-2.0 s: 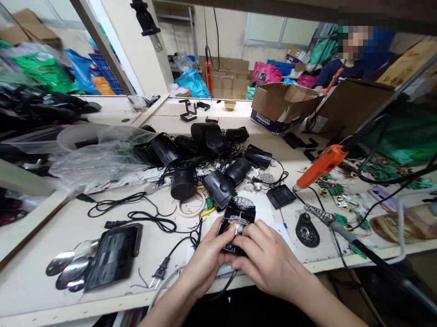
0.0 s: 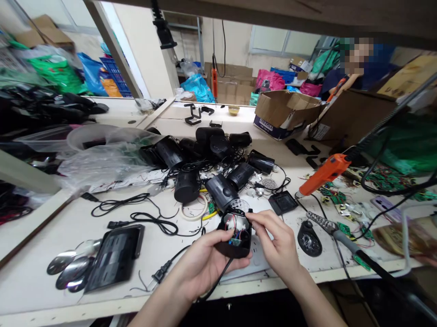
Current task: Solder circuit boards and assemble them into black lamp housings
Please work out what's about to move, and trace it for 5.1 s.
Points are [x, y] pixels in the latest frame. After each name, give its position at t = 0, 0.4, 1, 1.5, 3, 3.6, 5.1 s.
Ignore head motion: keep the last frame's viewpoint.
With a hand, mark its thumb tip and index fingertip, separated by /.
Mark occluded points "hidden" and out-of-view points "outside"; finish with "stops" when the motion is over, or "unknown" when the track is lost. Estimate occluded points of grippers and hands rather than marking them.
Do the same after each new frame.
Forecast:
open black lamp housing with power cord: [235, 233] [239, 233] [243, 237] [244, 234] [240, 228] [241, 227] [246, 242]
left hand: [235, 232]/[243, 231] [239, 231]/[247, 232] [248, 235]/[249, 235] [247, 232]/[248, 227] [240, 217]/[240, 218] [244, 219]/[240, 211] [254, 233]/[245, 231]
right hand: [258, 223]/[245, 217] [260, 226]/[247, 220] [260, 227]/[245, 222] [261, 225]/[246, 219] [270, 228]/[264, 220] [253, 227]/[259, 217] [260, 219]/[256, 223]

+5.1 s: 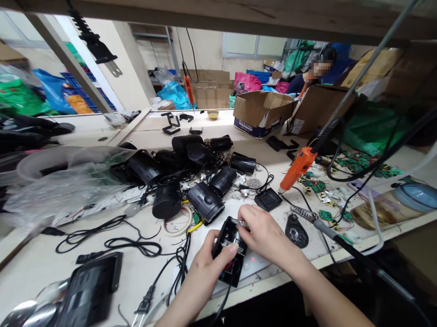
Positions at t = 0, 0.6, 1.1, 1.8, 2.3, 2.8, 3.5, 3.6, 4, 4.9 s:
open black lamp housing with power cord: [231, 250] [232, 251] [227, 242] [229, 239] [215, 240] [212, 243] [195, 235] [179, 227] [122, 264] [122, 302]
left hand: [235, 240]/[230, 238] [240, 244]/[230, 242] [224, 230]/[225, 219] [228, 233]/[228, 223] [204, 238]/[213, 225] [208, 244]/[209, 222] [189, 231]/[190, 212] [174, 226]/[178, 208] [117, 254]/[131, 246] [116, 296]/[130, 287]
right hand: [243, 223]/[240, 228] [238, 225]/[241, 232] [257, 228]/[251, 227] [239, 240]/[247, 239] [226, 245]/[236, 244] [225, 250]/[232, 248] [262, 245]/[260, 247] [267, 245]/[265, 245] [271, 245]/[270, 248] [224, 264]/[209, 267]

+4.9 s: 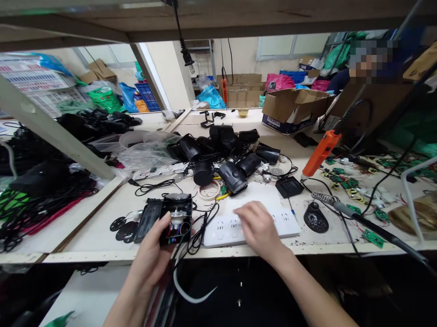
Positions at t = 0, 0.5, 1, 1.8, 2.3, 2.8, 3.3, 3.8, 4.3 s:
open black lamp housing with power cord: [177, 219] [175, 223] [187, 223] [215, 171] [238, 193] [229, 195] [208, 198] [190, 199] [220, 214]
left hand: [174, 213]/[181, 213] [168, 218]/[181, 218] [175, 221]/[189, 220] [208, 157]/[218, 167] [236, 182]/[238, 190] [231, 187]/[228, 189] [206, 190]/[210, 193] [186, 191]/[192, 194] [217, 200]/[219, 200]
right hand: [244, 217]/[232, 215] [216, 212]/[211, 218] [236, 231]/[236, 241] [230, 211]/[234, 207] [277, 194]/[266, 189] [281, 188]/[274, 184] [263, 178]/[259, 180] [249, 179]/[247, 182] [270, 168]/[268, 172]

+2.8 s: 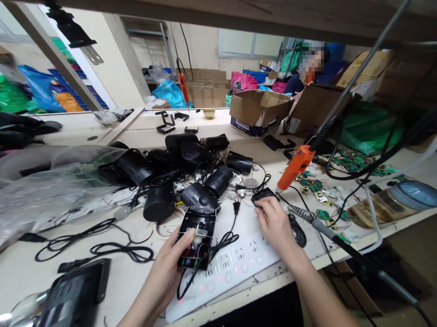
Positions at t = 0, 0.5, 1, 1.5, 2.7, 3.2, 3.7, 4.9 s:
open black lamp housing with power cord: [197, 238] [166, 249] [134, 262] [185, 273] [178, 257] [159, 227] [153, 241] [289, 294]
left hand: [197, 230]/[196, 226] [161, 242]/[170, 236] [123, 256]/[139, 248] [177, 258]/[184, 243] [174, 249]/[180, 246] [151, 220]/[168, 221] [146, 237]/[161, 231] [277, 267]/[288, 274]
right hand: [258, 209]/[251, 205] [237, 200]/[233, 204] [221, 209]/[219, 212] [245, 187]/[243, 190] [218, 252]/[212, 260] [220, 236]/[206, 232] [247, 212]/[237, 212] [268, 243]/[258, 253]

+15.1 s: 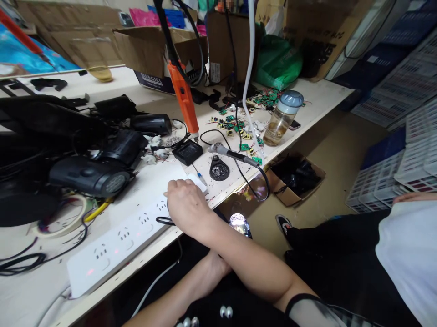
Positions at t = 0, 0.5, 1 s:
open black lamp housing with power cord: hidden [219, 248] [97, 243]
right hand: [169, 194]/[170, 195] [185, 184]/[181, 187] [164, 206]/[162, 206]

